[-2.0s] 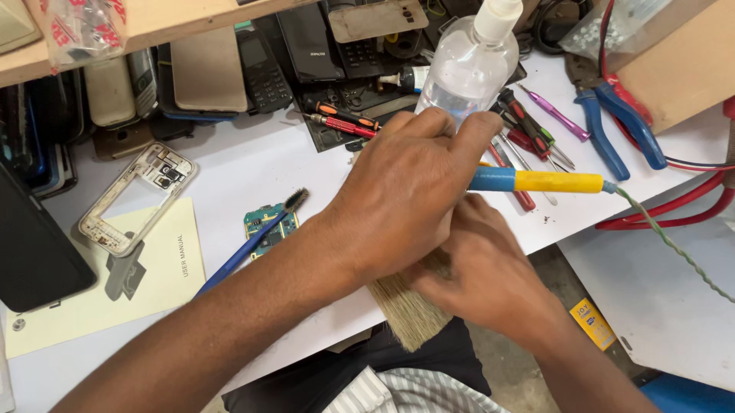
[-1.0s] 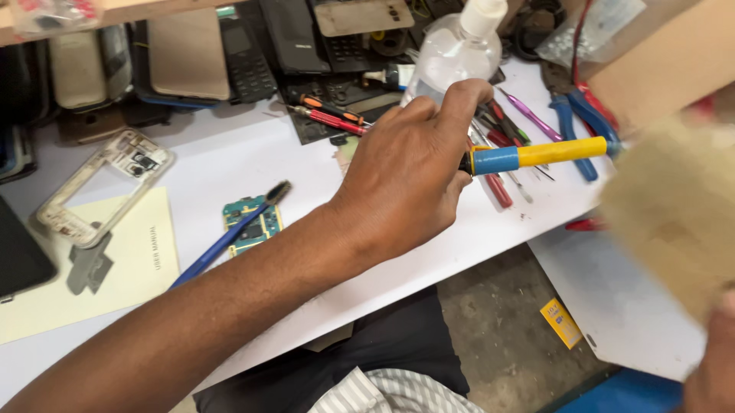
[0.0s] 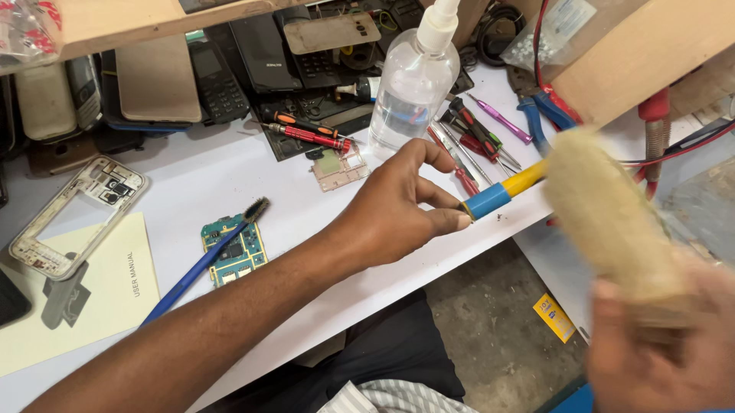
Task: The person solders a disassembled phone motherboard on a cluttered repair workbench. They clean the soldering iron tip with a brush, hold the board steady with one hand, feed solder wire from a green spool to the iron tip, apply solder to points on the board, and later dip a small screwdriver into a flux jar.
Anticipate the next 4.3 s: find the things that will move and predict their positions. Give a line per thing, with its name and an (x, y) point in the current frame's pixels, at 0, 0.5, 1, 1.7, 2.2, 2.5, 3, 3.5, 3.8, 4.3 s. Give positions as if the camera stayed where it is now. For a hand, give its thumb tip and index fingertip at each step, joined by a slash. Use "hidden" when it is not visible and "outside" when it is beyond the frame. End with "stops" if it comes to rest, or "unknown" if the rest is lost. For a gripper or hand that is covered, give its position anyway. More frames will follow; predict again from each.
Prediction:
yellow and blue soldering iron: (485, 202) (481, 200) (464, 203) (435, 208) (394, 203) (397, 206) (388, 218) (440, 204) (470, 229) (477, 231)
wide straw-coloured bristle brush: (620, 235) (531, 300) (545, 247) (539, 249) (657, 276) (709, 284) (560, 245) (485, 325) (471, 298) (484, 288)
left hand: (463, 222)/(450, 170) (462, 217)/(451, 168) (413, 205)/(450, 170) (400, 216)/(424, 197) (358, 218)/(352, 199) (360, 221)/(362, 203) (348, 222)/(359, 206) (402, 213)/(410, 193) (424, 241)/(438, 222) (439, 236)/(477, 195)
right hand: (594, 297)/(646, 266) (567, 327)/(590, 281) (600, 260)/(616, 232) (583, 258)/(598, 231) (672, 284)/(687, 276) (706, 298)/(726, 296) (580, 255)/(609, 235) (543, 342)/(530, 286) (526, 307)/(512, 250) (530, 296)/(519, 226)

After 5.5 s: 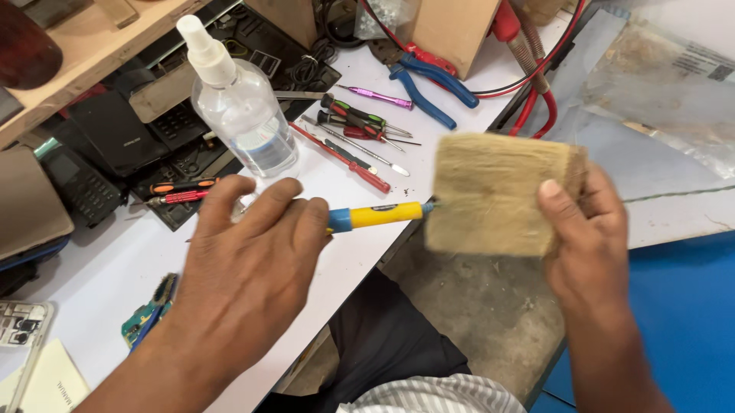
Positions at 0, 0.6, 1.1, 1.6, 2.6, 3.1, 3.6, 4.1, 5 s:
yellow and blue soldering iron: (339, 220) (247, 245) (239, 250) (231, 256) (311, 237) (326, 239) (382, 232) (402, 248) (388, 195)
wide straw-coloured bristle brush: (505, 195) outside outside (673, 148) (506, 244) (514, 246) (467, 168) (295, 43) (283, 50)
left hand: (323, 236)/(319, 205) (236, 265)/(230, 233) unknown
right hand: (551, 189)/(551, 164) outside outside (680, 160)/(718, 145) (535, 219)/(534, 197) (515, 252)/(532, 213) (513, 169)/(506, 146) (324, 42)/(328, 44) (390, 201)/(369, 165)

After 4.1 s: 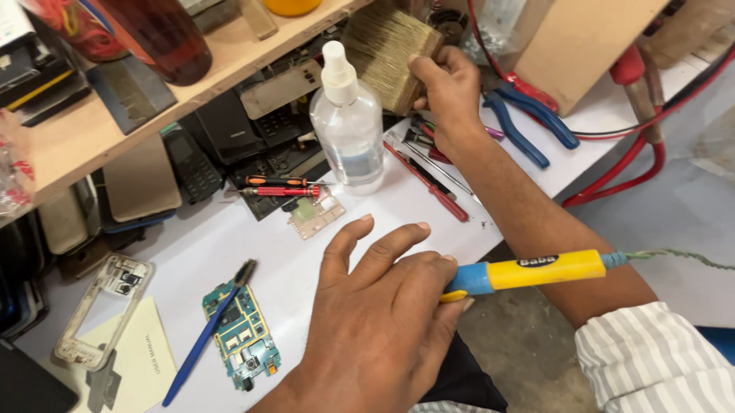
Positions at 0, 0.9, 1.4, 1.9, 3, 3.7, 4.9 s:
yellow and blue soldering iron: (469, 280) (460, 222) (464, 205) (476, 213) (499, 212) (532, 167) (486, 210)
wide straw-coloured bristle brush: (390, 57) (366, 66) (346, 74) stops
blue toothbrush: (210, 330) (210, 330) (252, 287) (220, 285) (172, 318) stops
teal phone motherboard: (241, 334) (241, 334) (241, 334) (241, 334) (270, 320) (281, 312) (300, 287)
left hand: (451, 313)/(446, 274) (429, 247)/(422, 232) (266, 279)/(242, 275) (250, 281)/(236, 289) (292, 266)/(278, 264) (320, 261)/(268, 248) (291, 302)/(295, 296)
right hand: (415, 57)/(418, 59) (460, 227)/(442, 187) (453, 211)/(452, 203) (492, 208)/(478, 211) (502, 218)/(492, 212) (554, 180)/(532, 176) (481, 214)/(469, 199)

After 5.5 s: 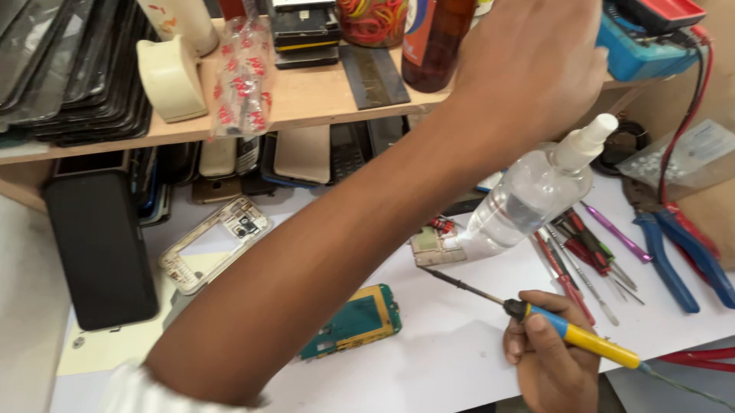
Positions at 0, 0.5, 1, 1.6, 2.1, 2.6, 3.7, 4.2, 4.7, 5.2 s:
yellow and blue soldering iron: (544, 320) (537, 320) (571, 315) (593, 333) (606, 363) (617, 388) outside (623, 408) (609, 411) (618, 406)
teal phone motherboard: (350, 322) (350, 322) (350, 322) (374, 314) (382, 315) (385, 318) (389, 318) (391, 318) (387, 320) (380, 324)
round flux jar with red-labelled lid: (572, 47) (583, 50) (339, 233) (358, 244) stops
left hand: (586, 57)/(578, 11) (585, 87)/outside (357, 267)/(316, 184) (379, 321)/(351, 302) (388, 363)/(361, 304) (385, 367)/(365, 301) (395, 372)/(374, 307) (395, 371)/(372, 312) (389, 372)/(367, 313) (383, 371)/(362, 304)
right hand: (542, 320)/(529, 296) (535, 319)/(522, 297) (570, 316)/(554, 308) (590, 331)/(575, 329) (600, 360)/(588, 351) (598, 372)/(598, 370) outside/(617, 378) outside/(594, 361) (583, 391)/(593, 366) (598, 400)/(602, 388)

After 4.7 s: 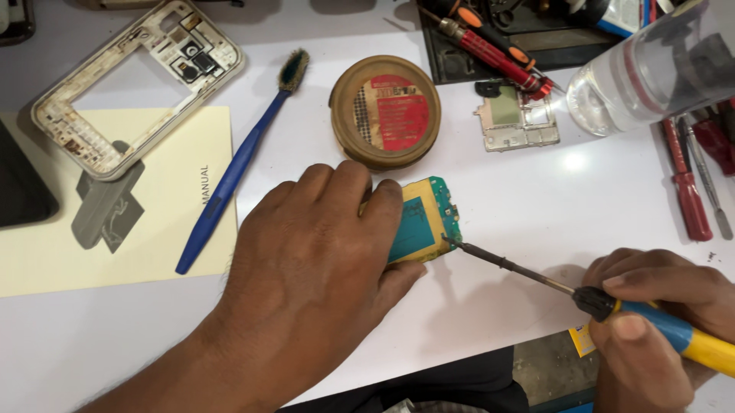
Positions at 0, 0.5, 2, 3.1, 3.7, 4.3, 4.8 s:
yellow and blue soldering iron: (643, 320) (648, 313) (633, 308) (635, 250) (586, 241) (574, 233) (578, 243)
teal phone motherboard: (416, 224) (405, 228) (412, 222) (385, 244) stops
left hand: (408, 280)/(383, 210) (400, 277)/(376, 199) (409, 275)/(385, 197) (340, 152)/(307, 139) (329, 143)/(309, 130) (339, 149)/(322, 140) (333, 143)/(311, 123)
right hand: (618, 299)/(634, 274) (630, 307)/(628, 293) (610, 292)/(615, 273) (610, 246)/(619, 233) (568, 237)/(571, 216) (557, 228)/(559, 208) (556, 237)/(557, 212)

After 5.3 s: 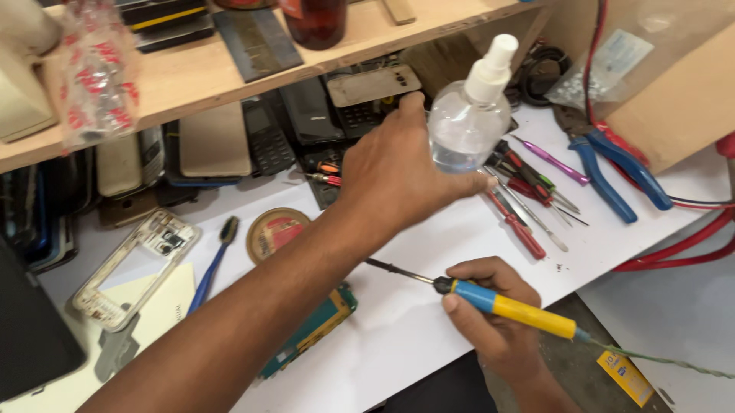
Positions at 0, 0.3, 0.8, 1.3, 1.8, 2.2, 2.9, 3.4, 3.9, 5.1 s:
yellow and blue soldering iron: (471, 294) (454, 313) (432, 332) (432, 335) (451, 328) (452, 339) (439, 338) (438, 329) (441, 336) (436, 358)
wide straw-coloured bristle brush: (446, 63) (446, 63) (446, 63) (446, 63) (446, 63) (458, 81) (466, 71) hidden hidden hidden
clear spray bottle: (466, 124) (504, 109) (604, 79) (588, 78) (591, 87) stops
left hand: (481, 187)/(418, 110) (507, 165)/(470, 97) (588, 124)/(576, 51) (582, 116)/(535, 62) (360, 135)/(349, 109) (443, 125)/(433, 91) (419, 106)/(422, 76) unknown
right hand: (451, 297)/(456, 274) (432, 317)/(437, 292) (409, 341)/(415, 312) (409, 345)/(415, 315) (429, 338)/(429, 308) (427, 346)/(435, 318) (418, 341)/(424, 317) (419, 334)/(424, 311) (419, 344)/(423, 314) (408, 361)/(417, 330)

